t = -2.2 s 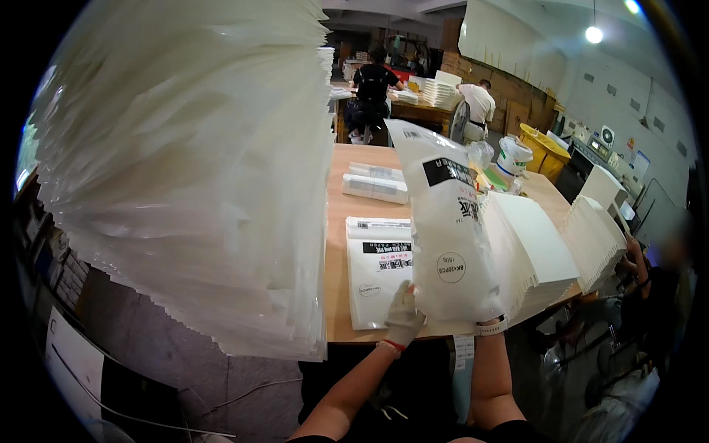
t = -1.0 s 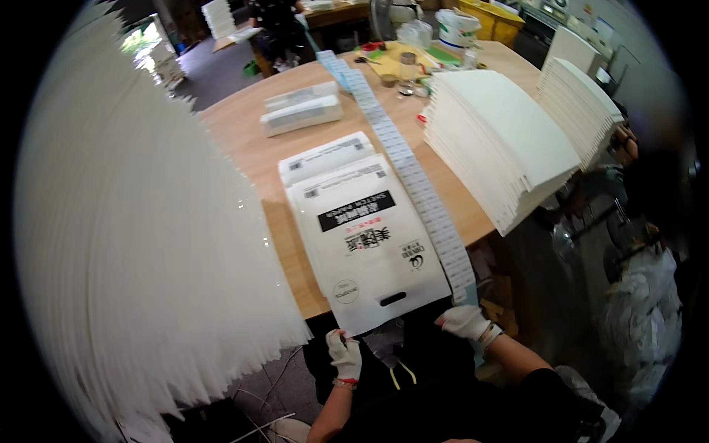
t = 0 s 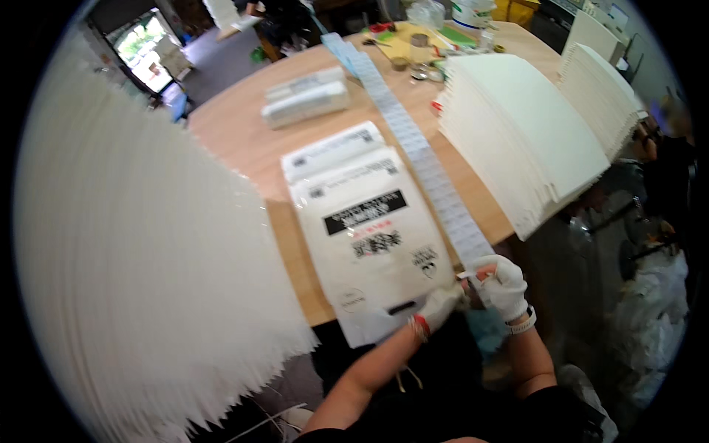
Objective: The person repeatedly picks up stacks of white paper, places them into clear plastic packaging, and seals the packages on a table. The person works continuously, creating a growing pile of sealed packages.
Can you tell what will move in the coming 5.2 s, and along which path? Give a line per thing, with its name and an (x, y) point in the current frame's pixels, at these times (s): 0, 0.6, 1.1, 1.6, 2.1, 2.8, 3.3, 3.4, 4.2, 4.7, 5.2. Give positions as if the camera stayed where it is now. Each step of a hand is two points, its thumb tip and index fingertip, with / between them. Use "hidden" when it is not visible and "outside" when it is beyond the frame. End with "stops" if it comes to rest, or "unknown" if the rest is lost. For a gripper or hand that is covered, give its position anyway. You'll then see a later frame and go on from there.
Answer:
printed plastic sketch paper bag: (374, 241) (374, 241) (372, 242) (371, 242) (375, 246) (58, 227) hidden hidden hidden hidden hidden
sheaf of white paper: (537, 116) (537, 116) (537, 116) (537, 116) (537, 116) (537, 116) (537, 116) (537, 116) (533, 112) (520, 207) (508, 222)
long blue strip of labels: (427, 166) (413, 144) stops
small white label sticker: (470, 274) (325, 192) (324, 192) (325, 193) (332, 191) hidden hidden hidden hidden hidden hidden
left hand: (461, 284)/(464, 284) (354, 341)/(346, 336) (361, 334)/(362, 332) (362, 333)/(365, 332) (354, 334)/(362, 332) unknown
right hand: (478, 276)/(477, 271) (330, 186)/(332, 188) (332, 185)/(332, 187) (329, 187)/(332, 188) (355, 180)/(360, 169) (377, 134)/(327, 88) unknown

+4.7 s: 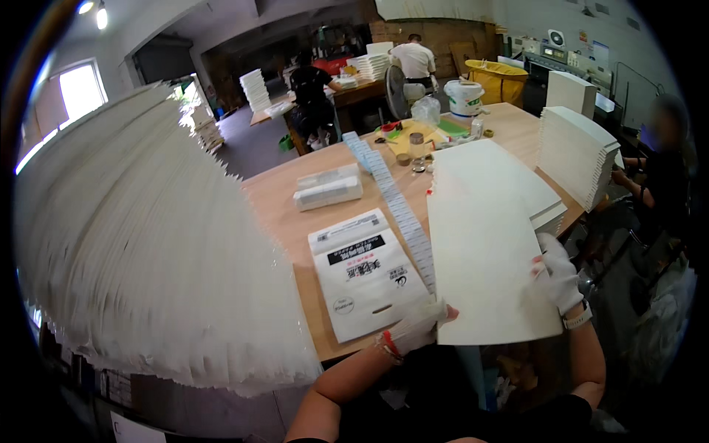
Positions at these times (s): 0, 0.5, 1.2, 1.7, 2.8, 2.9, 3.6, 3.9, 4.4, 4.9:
printed plastic sketch paper bag: (364, 271) (364, 271) (350, 258) (387, 234) (384, 291) (384, 291) (388, 302) stops
sheaf of white paper: (487, 255) (485, 272) (427, 313) (412, 243) hidden hidden hidden hidden hidden hidden
long blue strip of labels: (403, 216) (403, 216) (403, 216) (403, 216) (403, 216) (403, 216) (403, 216) (430, 248) (423, 242) (425, 237)
small white label sticker: hidden hidden hidden hidden hidden hidden hidden (475, 333) (450, 306) (347, 264)
left hand: (455, 312)/(461, 297) (409, 320)/(400, 306) (396, 254)/(393, 257) (372, 308)/(359, 292) (376, 360)/(365, 353) (373, 362)/(365, 355) (447, 363)/(447, 360) (470, 333)/(470, 335) (457, 348)/(452, 337) (363, 387)/(357, 385)
right hand: (526, 279)/(521, 277) (470, 317)/(474, 303) (415, 317)/(426, 311) (403, 264)/(407, 253) (415, 337)/(414, 328) (416, 338)/(416, 330) (484, 332)/(487, 318) (485, 336)/(482, 327) (459, 305)/(455, 301) (350, 261)/(352, 263)

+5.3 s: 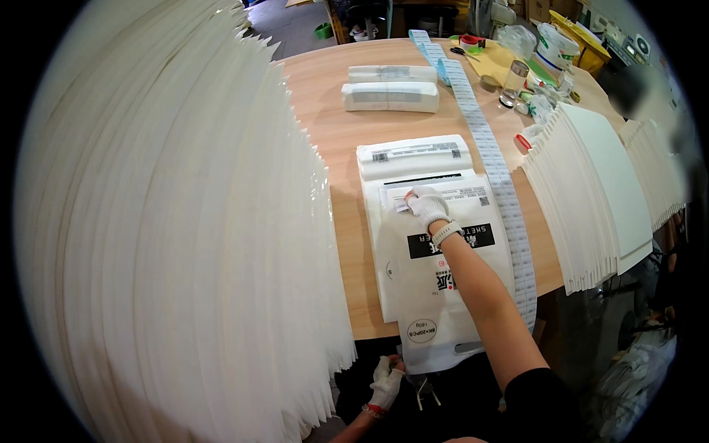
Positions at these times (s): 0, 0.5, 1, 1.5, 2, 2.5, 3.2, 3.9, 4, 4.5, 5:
sheaf of white paper: (609, 177) (609, 177) (609, 177) (609, 177) (609, 177) (609, 177) (609, 177) (609, 177) (609, 177) (612, 175) (566, 288)
left hand: (401, 362)/(397, 359) (405, 360)/(404, 359) (403, 358)/(406, 362) (442, 373)/(439, 360) (496, 336)/(492, 340) (398, 334)/(387, 332) unknown
right hand: (408, 198)/(409, 200) (405, 202)/(408, 202) (486, 242)/(486, 243) (488, 339)/(504, 317) (499, 306)/(498, 306) (504, 327)/(504, 327) unknown

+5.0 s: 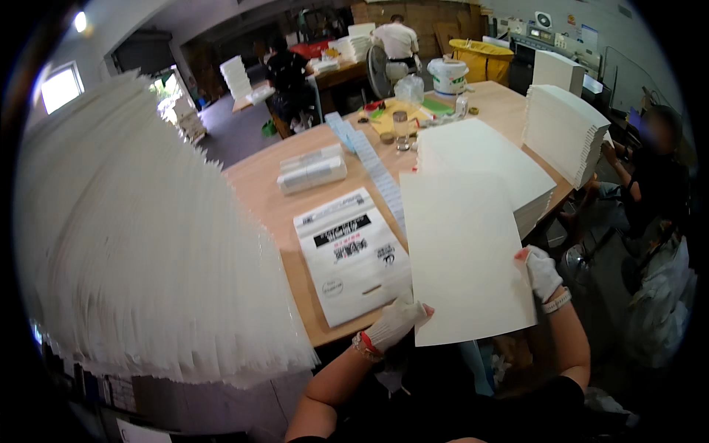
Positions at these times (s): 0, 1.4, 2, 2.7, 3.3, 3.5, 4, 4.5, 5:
printed plastic sketch paper bag: (351, 253) (347, 224) (393, 214) (368, 269) (366, 282) stops
sheaf of white paper: (465, 257) (382, 282) (401, 233) hidden hidden hidden hidden hidden hidden
long blue strip of labels: (382, 183) (382, 183) (382, 183) (382, 183) (410, 229) (407, 229) (413, 231) (394, 203) (394, 203)
small white label sticker: hidden hidden hidden hidden hidden hidden (459, 313) (334, 248) (324, 249)
left hand: (432, 306)/(435, 286) (389, 246)/(385, 244) (399, 301)/(397, 297) (377, 337)/(370, 337) (378, 368)/(375, 364) (423, 333)/(421, 330) (445, 295)/(446, 300) (368, 366)/(360, 357) (355, 376)/(352, 374)
right hand: (510, 256)/(503, 256) (377, 274)/(382, 264) (412, 261)/(414, 249) (385, 321)/(385, 311) (461, 303)/(470, 297) (464, 299)/(469, 284) (472, 294)/(471, 291) (338, 244)/(338, 246) (325, 244)/(326, 245)

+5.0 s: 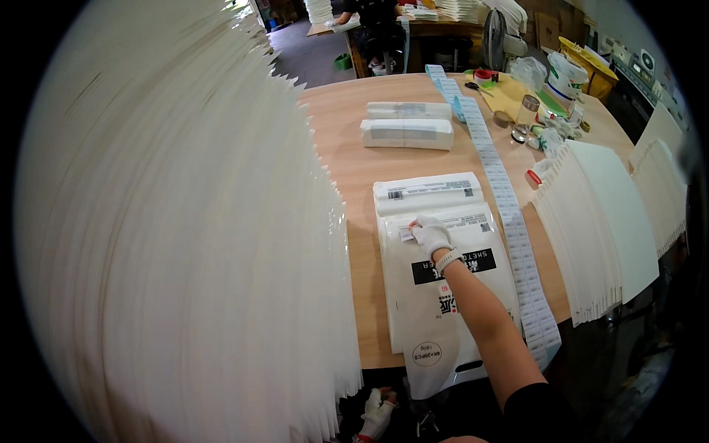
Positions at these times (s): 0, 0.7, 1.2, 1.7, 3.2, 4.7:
printed plastic sketch paper bag: (449, 297) (450, 299) (463, 308) hidden hidden hidden
printed plastic sketch paper bag: (427, 190) (427, 190) (427, 190) (427, 190) (427, 190) (447, 253)
sheaf of white paper: (615, 216) (615, 216) (615, 216) (615, 216) (599, 280) (480, 345)
left hand: (394, 396)/(389, 390) (421, 383)/(423, 378) (463, 382)/(470, 368) unknown
right hand: (413, 228)/(412, 229) (409, 232)/(416, 221) (500, 337)/(501, 329) unknown

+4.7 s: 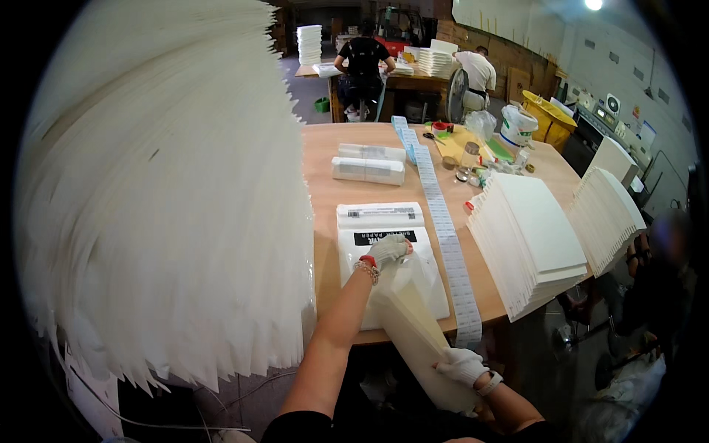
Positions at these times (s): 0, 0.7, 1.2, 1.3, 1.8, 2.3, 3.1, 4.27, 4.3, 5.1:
printed plastic sketch paper bag: (391, 260) (400, 227) (447, 202) (452, 201) (409, 274) (405, 287) (391, 300) stops
sheaf of white paper: (423, 338) (414, 278) (451, 238) (457, 239) (412, 282) hidden hidden hidden hidden hidden
long blue strip of labels: (443, 227) (443, 227) (443, 227) (443, 227) (443, 227) (443, 227) (452, 258) (443, 244) (444, 242) (440, 227)
small white label sticker: hidden hidden hidden hidden hidden hidden hidden (465, 312) (449, 304) (358, 248)
left hand: (406, 249)/(405, 253) (442, 262)/(444, 251) (413, 306)/(390, 276) (425, 310)/(404, 279) (407, 338)/(410, 339) (384, 356)/(379, 352) (406, 378)/(409, 371) (455, 351)/(450, 342) (450, 353)/(445, 342) (342, 373)/(337, 373)
right hand: (433, 362)/(445, 356) (416, 274)/(420, 267) (469, 264)/(466, 260) (477, 266)/(474, 262) (424, 320)/(424, 313) (415, 336)/(418, 334) (467, 352)/(474, 344) (468, 319)/(469, 317) (456, 306)/(456, 305) (363, 242)/(364, 244)

